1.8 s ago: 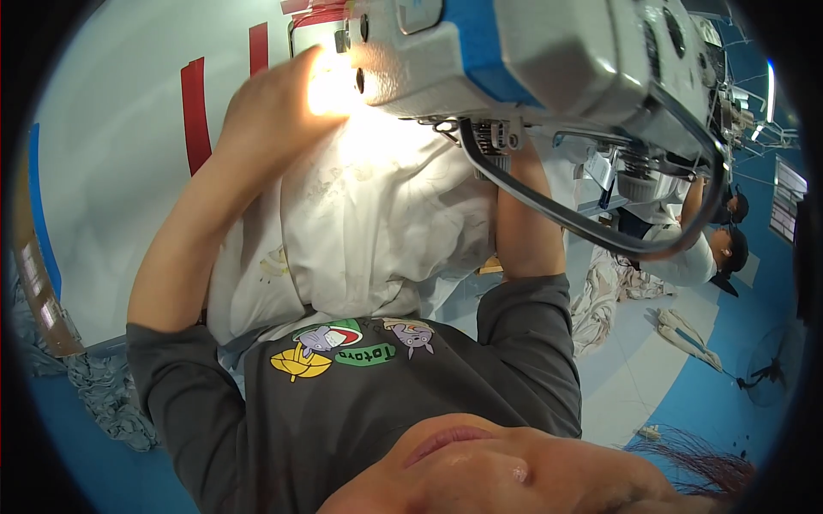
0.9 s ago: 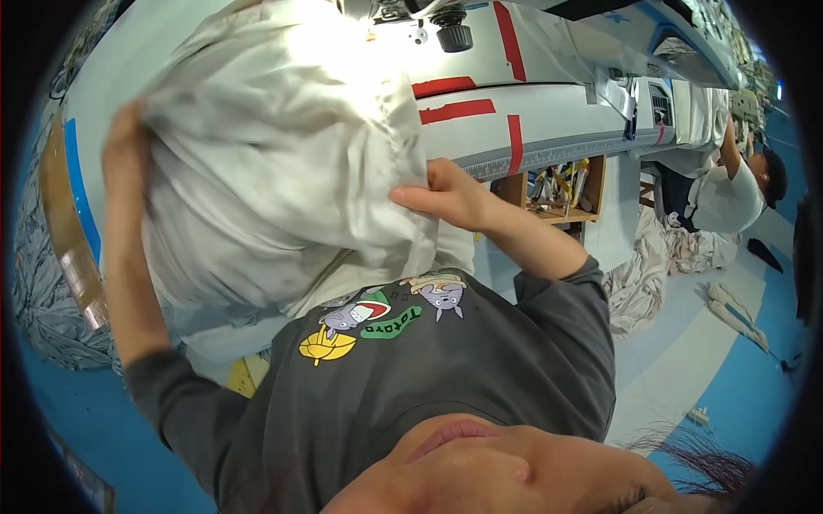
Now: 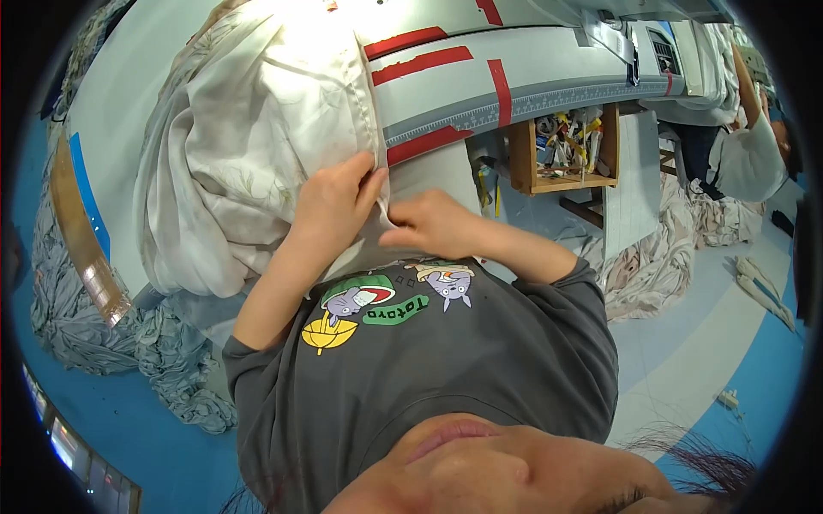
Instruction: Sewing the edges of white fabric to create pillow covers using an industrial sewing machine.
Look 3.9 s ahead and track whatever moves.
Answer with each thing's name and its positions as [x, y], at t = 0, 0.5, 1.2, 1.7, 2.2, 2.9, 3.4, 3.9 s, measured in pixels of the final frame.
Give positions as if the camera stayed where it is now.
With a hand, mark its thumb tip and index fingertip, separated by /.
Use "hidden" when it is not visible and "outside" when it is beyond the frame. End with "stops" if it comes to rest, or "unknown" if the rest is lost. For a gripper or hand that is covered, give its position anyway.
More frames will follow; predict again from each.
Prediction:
large white satin fabric cover: [264, 148] [267, 146] [272, 164] [268, 156] [264, 149] [277, 133] [276, 121] [267, 119]
left hand: [380, 178]/[361, 185] [337, 174]/[335, 177] [369, 221]/[368, 218] [402, 202]/[379, 209] [393, 202]/[381, 200] [340, 77]/[343, 34] [326, 67]/[337, 27] [314, 54]/[325, 32]
right hand: [391, 224]/[390, 227] [380, 178]/[383, 200] [387, 213]/[380, 225] [421, 230]/[411, 225] [413, 223]/[396, 208] [407, 159]/[395, 156] [395, 147]/[378, 142] [387, 123]/[367, 115]

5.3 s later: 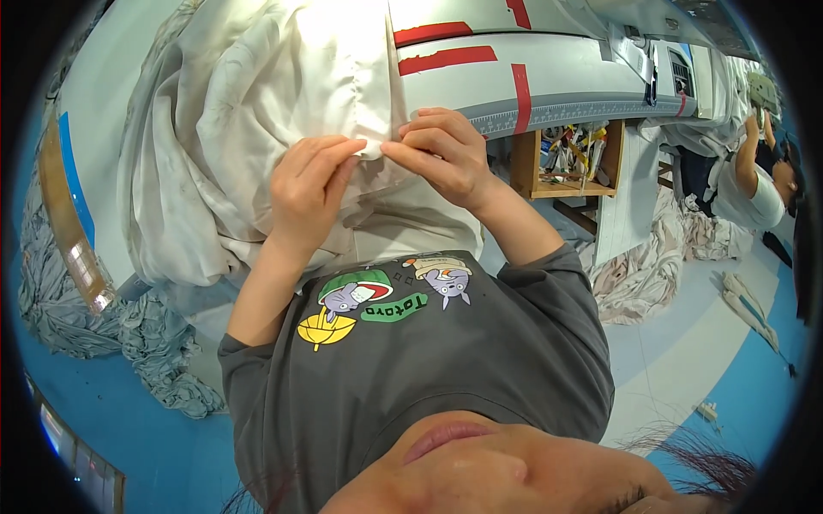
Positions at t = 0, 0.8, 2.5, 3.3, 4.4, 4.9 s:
large white satin fabric cover: [264, 135] [247, 117] [238, 84] [234, 76] [233, 97] [213, 147]
left hand: [351, 166]/[356, 145] [364, 94]/[365, 40] [337, 85]/[366, 49] [341, 63]/[367, 32] [261, 21]/outside [145, 190]/[133, 175]
right hand: [405, 157]/[402, 148] [429, 170]/[433, 161] [419, 87]/[414, 79] [423, 60]/[390, 43] [434, 14]/[416, 0] [269, 310]/[253, 269]

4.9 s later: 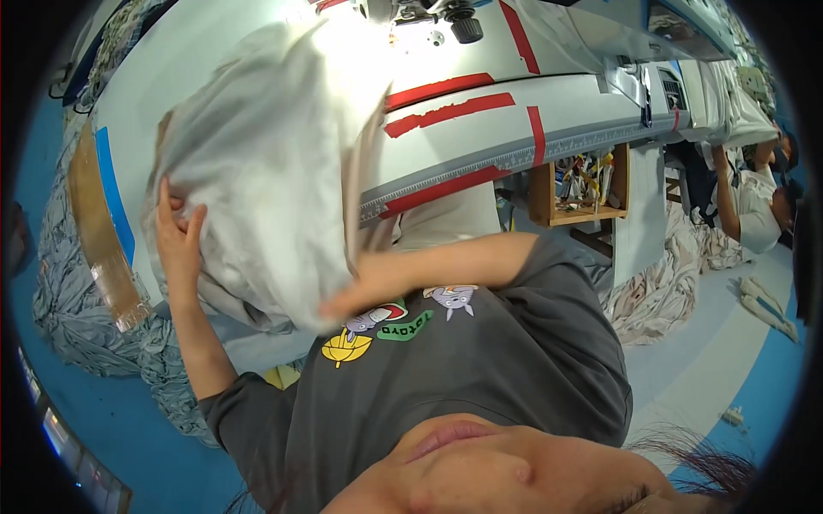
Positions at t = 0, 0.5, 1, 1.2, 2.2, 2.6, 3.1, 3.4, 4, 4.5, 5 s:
large white satin fabric cover: [264, 180] [307, 210] [308, 198] [312, 184] [330, 180] [334, 160] [336, 164] [342, 158] [330, 159] [329, 152] [325, 162]
left hand: [189, 216]/[177, 200] [228, 176]/[213, 146] [389, 260]/[375, 264] [433, 269]/[413, 273] [380, 70]/[391, 56] [363, 81]/[385, 60] [369, 78]/[388, 61] [367, 82]/[384, 62] [363, 85]/[386, 65] [354, 75]/[365, 66] [347, 88]/[359, 64]
right hand: [325, 324]/[305, 290] [408, 294]/[405, 290] [414, 296]/[404, 290] [409, 299]/[401, 294] [464, 58]/[467, 57] [535, 68]/[539, 62] [425, 112]/[410, 67] [426, 110]/[437, 53] [415, 89]/[401, 65] [436, 48]/[438, 43] [461, 171]/[466, 164]

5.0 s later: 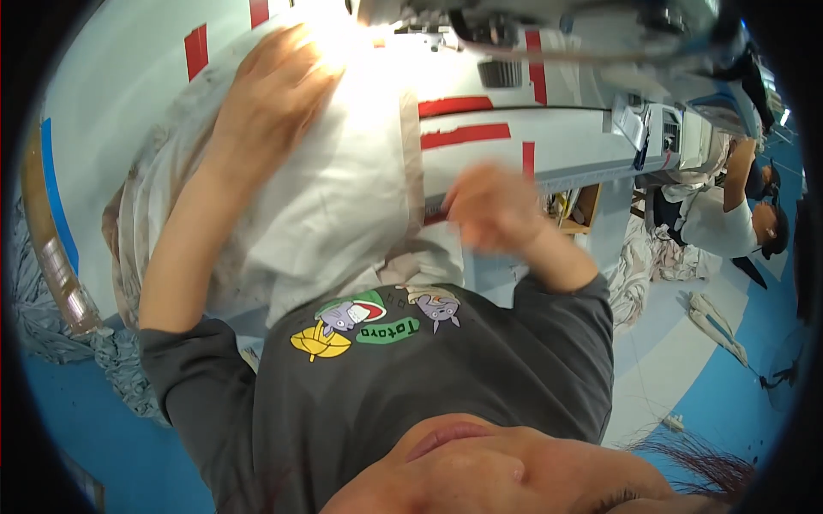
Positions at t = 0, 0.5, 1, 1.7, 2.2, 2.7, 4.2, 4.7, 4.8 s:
large white satin fabric cover: [283, 186] [266, 215] [270, 218] [275, 215] [298, 189] [280, 120] [244, 201] [256, 249] [258, 260]
left hand: [318, 90]/[337, 61] [369, 286]/[382, 280] [392, 284]/[367, 283] [407, 288]/[394, 287] [307, 1]/outside outside [158, 28]/[145, 20] [173, 194]/[137, 140] [202, 222]/[172, 181]
right hand: [443, 218]/[450, 211] [360, 318]/[366, 314] [381, 290]/[376, 287] [405, 320]/[411, 304] [410, 261]/[400, 260] [411, 242]/[400, 241] [350, 294]/[352, 254] [368, 346]/[361, 333] [372, 344]/[367, 336]

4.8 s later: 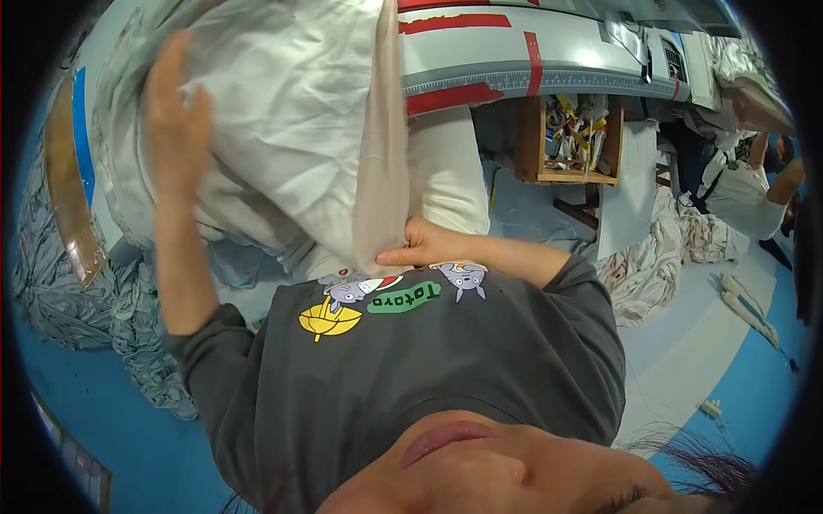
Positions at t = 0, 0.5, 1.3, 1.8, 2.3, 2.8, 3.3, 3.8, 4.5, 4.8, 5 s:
large white satin fabric cover: [264, 128] [267, 135] [283, 85] [289, 30] [288, 16] [283, 18] [257, 45] [254, 97] [203, 195] [234, 142] [247, 115]
left hand: [218, 85]/[204, 35] [332, 209]/[330, 193] outside outside outside unknown
right hand: [383, 259]/[379, 258] [404, 255]/[401, 249] [429, 170]/[415, 168] [428, 141]/[415, 142] [416, 86]/[400, 87] [394, 38]/[384, 35] [404, 32]/[396, 25] [304, 221]/[300, 204] [516, 52]/[318, 21] [294, 219]/[284, 201] [367, 252]/[356, 215]

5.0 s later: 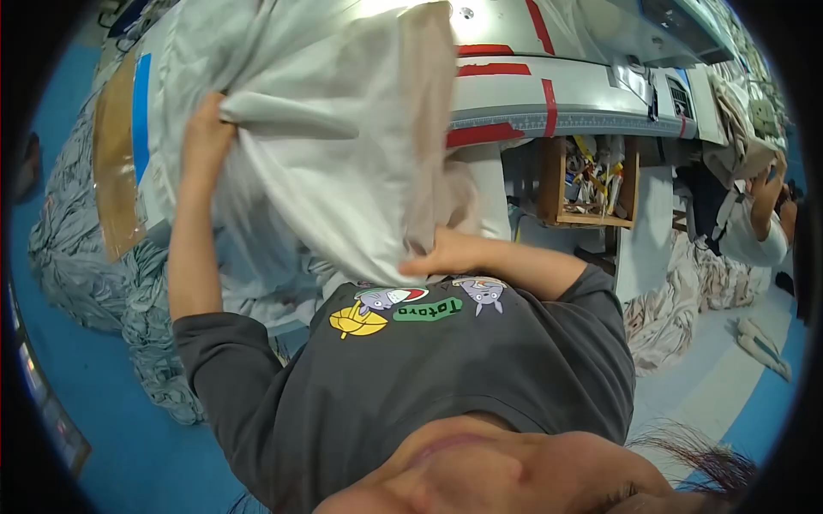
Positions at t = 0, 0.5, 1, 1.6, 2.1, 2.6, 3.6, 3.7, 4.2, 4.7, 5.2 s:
large white satin fabric cover: [309, 135] [325, 141] [321, 150] [323, 136] [351, 89] [351, 58] [326, 72] [327, 65] [299, 137] [317, 143] [333, 117]
left hand: [238, 120]/[234, 90] [265, 128]/[270, 90] [353, 203]/[353, 214] [450, 253]/[442, 253] outside outside outside [376, 148]/[377, 82] [404, 162]/[390, 119] [445, 238]/[433, 238] [467, 215]/[459, 214]
right hand: [402, 272]/[393, 241] [415, 260]/[406, 254] [437, 280]/[437, 277] [472, 217]/[463, 195] [462, 204]/[453, 203] [465, 176]/[455, 171] [451, 75]/[436, 69] [468, 55]/[430, 58] [412, 270]/[402, 261] [436, 275]/[425, 270] [467, 205]/[447, 195]

